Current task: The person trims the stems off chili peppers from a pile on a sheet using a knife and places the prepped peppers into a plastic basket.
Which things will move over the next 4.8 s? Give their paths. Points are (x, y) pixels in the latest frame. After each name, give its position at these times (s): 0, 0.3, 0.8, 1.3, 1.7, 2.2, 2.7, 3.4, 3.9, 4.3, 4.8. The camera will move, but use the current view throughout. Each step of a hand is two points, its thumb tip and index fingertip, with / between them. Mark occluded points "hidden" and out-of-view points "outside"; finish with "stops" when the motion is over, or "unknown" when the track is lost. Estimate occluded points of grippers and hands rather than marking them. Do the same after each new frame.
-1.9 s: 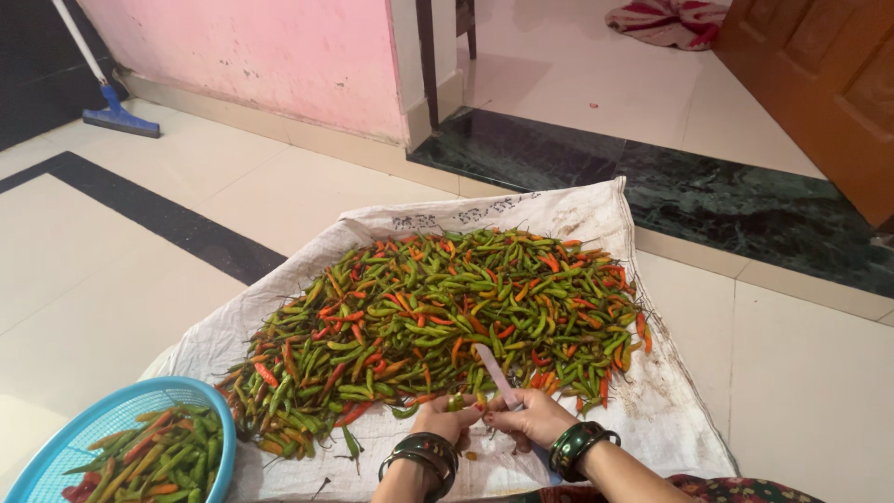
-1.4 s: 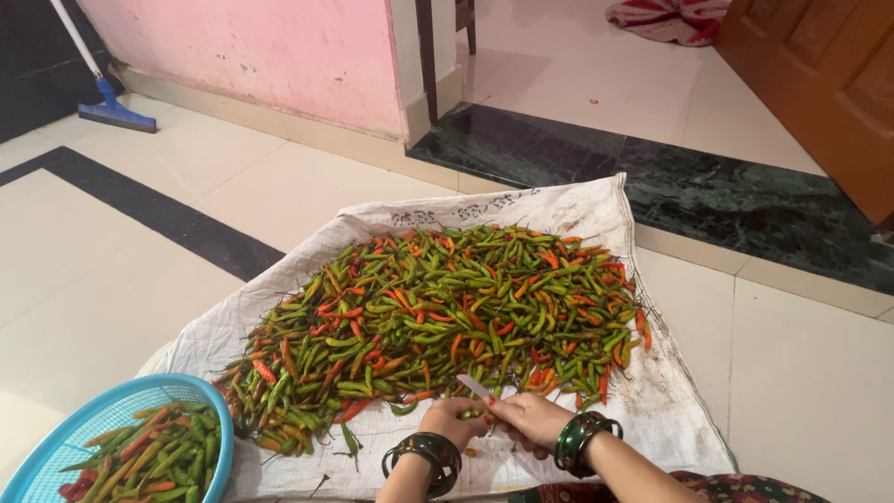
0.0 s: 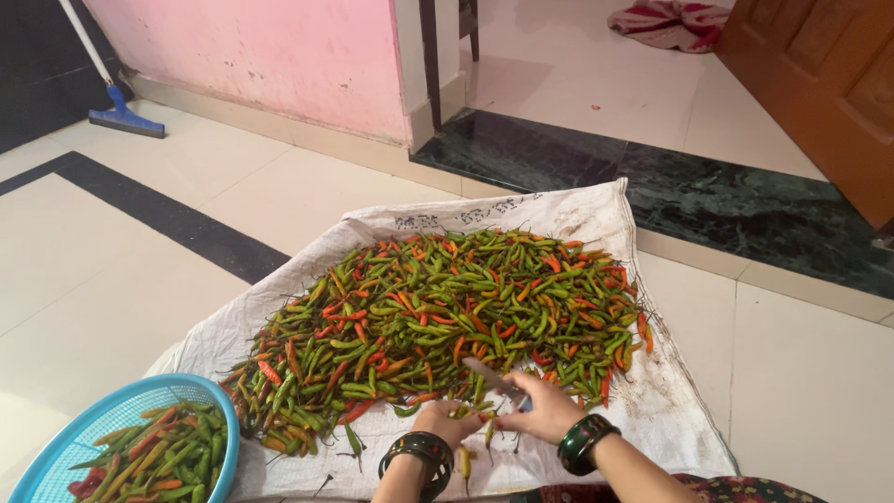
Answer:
knife with blue handle: (508, 390) (493, 392) (499, 412) (506, 393) (488, 397) (493, 400) (494, 405) (513, 391) (514, 404) (503, 417) (485, 415)
handful of green chilies: (472, 411) (468, 406) (457, 407) (471, 405) (465, 403) (466, 403) (467, 400) (384, 365) hidden hidden hidden
pale yellow-green chili: (464, 462) (464, 462) (464, 462) (464, 462) (464, 462) (464, 462) (464, 462) (464, 462) (464, 462) (458, 451) (475, 429)
left hand: (484, 418)/(470, 416) (486, 409)/(476, 410) (476, 422)/(457, 410) (484, 413)/(475, 418) (479, 415)/(476, 413) (480, 415)/(469, 406) (482, 412)/(474, 402) (391, 387)/(382, 376) (296, 395)/(244, 407) (458, 451)/(445, 443) (485, 430)/(476, 426)
right hand: (495, 423)/(501, 399) (492, 397)/(508, 426) (505, 436)/(501, 425) (497, 400)/(492, 405) (490, 398)/(502, 428) (491, 399)/(512, 428) (490, 394)/(512, 427) (516, 410)/(531, 405) (521, 423)/(525, 419) (505, 433)/(511, 431) (488, 419)/(505, 451)

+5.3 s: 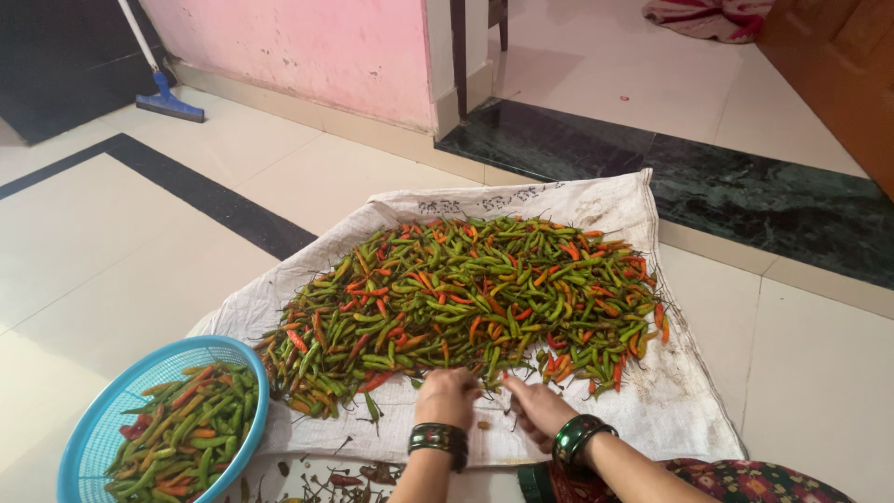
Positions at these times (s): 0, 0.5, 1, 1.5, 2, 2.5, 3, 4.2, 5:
knife with blue handle: (508, 387) (522, 377) (506, 373) (536, 384) (538, 375) (447, 429) hidden (542, 348) (530, 380)
left hand: (482, 389)/(477, 385) (477, 384)/(479, 376) (488, 391)/(491, 385) (285, 365)/(264, 350) (498, 451)/(497, 427) (361, 413)/(358, 406) (421, 388)/(420, 376) (470, 395)/(461, 365) (452, 414)/(449, 410)
right hand: (507, 377)/(529, 412) (507, 395)/(520, 398) (503, 382)/(521, 399) (559, 405)/(548, 395) (543, 419)/(528, 401) (452, 443)/(432, 424) (478, 379)/(462, 369) (542, 366)/(525, 353) (540, 402)/(535, 392)

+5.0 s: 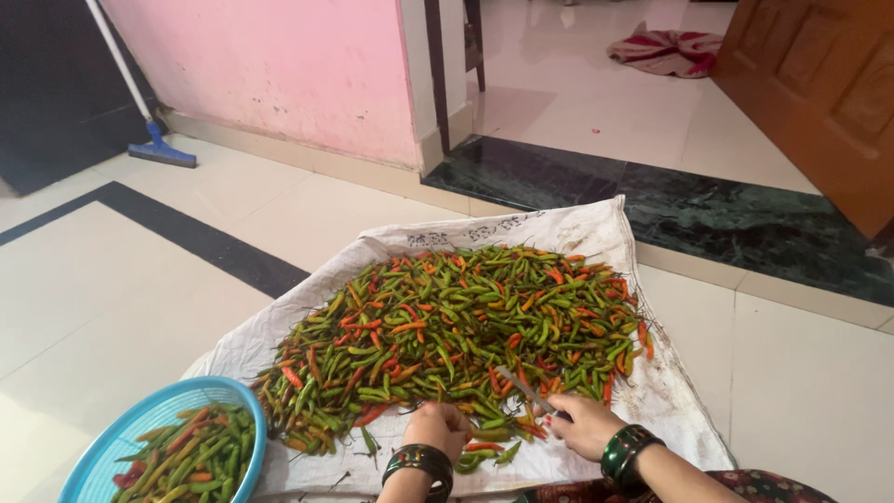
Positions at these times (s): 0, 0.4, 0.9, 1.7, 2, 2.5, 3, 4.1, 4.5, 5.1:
knife with blue handle: (538, 401) (532, 398) (529, 385) (515, 435) (519, 418) (504, 405) (509, 423) (520, 403) (533, 404) (524, 397)
handful of green and orange chilies: (447, 409) (485, 433) (491, 415) (485, 430) (497, 428) (491, 419) (473, 420) (493, 416) (487, 399) (495, 421)
left hand: (464, 437)/(461, 434) (496, 442)/(490, 432) (497, 416)/(498, 414) (482, 441)/(476, 427) (495, 436)/(495, 426) (502, 423)/(504, 417) (470, 430)/(462, 412) (503, 425)/(499, 418) (493, 404)/(496, 412) (502, 431)/(500, 435)
right hand: (549, 423)/(544, 413) (521, 418)/(521, 418) (531, 397)/(532, 417) (527, 450)/(525, 444) (513, 438)/(518, 438) (510, 410)/(515, 436) (517, 442)/(524, 438) (517, 427)/(519, 434) (521, 405)/(516, 408) (512, 407)/(512, 412)

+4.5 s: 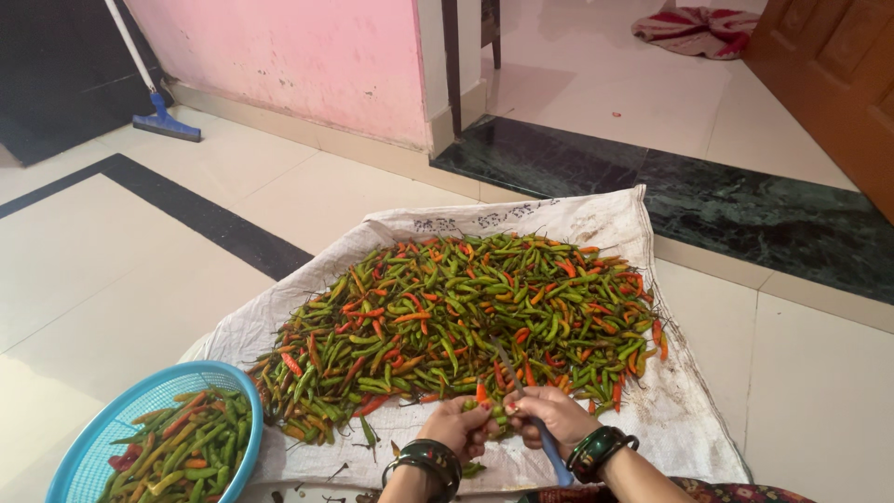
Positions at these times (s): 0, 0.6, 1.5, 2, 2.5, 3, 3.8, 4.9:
knife with blue handle: (528, 407) (518, 398) (485, 441) (513, 412) (508, 404) (499, 407) (520, 404) (506, 387)
handful of green and orange chilies: (479, 400) (487, 423) (424, 391) (470, 407) (468, 403) (474, 410) (454, 403) (470, 419)
left hand: (486, 405)/(489, 414) (495, 434)/(492, 437) (434, 388)/(431, 396) (483, 408)/(478, 407) (479, 408)/(474, 398) (486, 415)/(483, 407) (463, 408)/(453, 399) (486, 429)/(473, 423)
right hand: (516, 408)/(510, 410) (506, 410)/(506, 414) (487, 469)/(492, 453) (491, 426)/(496, 427) (498, 397)/(507, 428) (500, 402)/(512, 436) (521, 428)/(530, 422) (515, 407)/(523, 409)

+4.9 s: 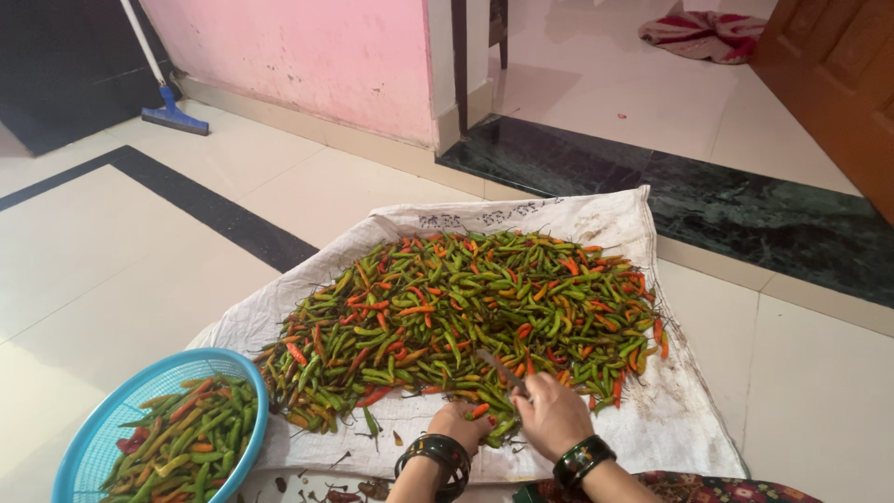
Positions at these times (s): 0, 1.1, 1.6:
knife with blue handle: (513, 380) (510, 414) (503, 417)
handful of green and orange chilies: (476, 411) (215, 383) (181, 422)
left hand: (492, 420)/(479, 414) (231, 357)/(241, 349) (466, 421)/(464, 432)
right hand: (520, 399)/(529, 402) (519, 433)/(517, 417) (509, 442)/(513, 428)

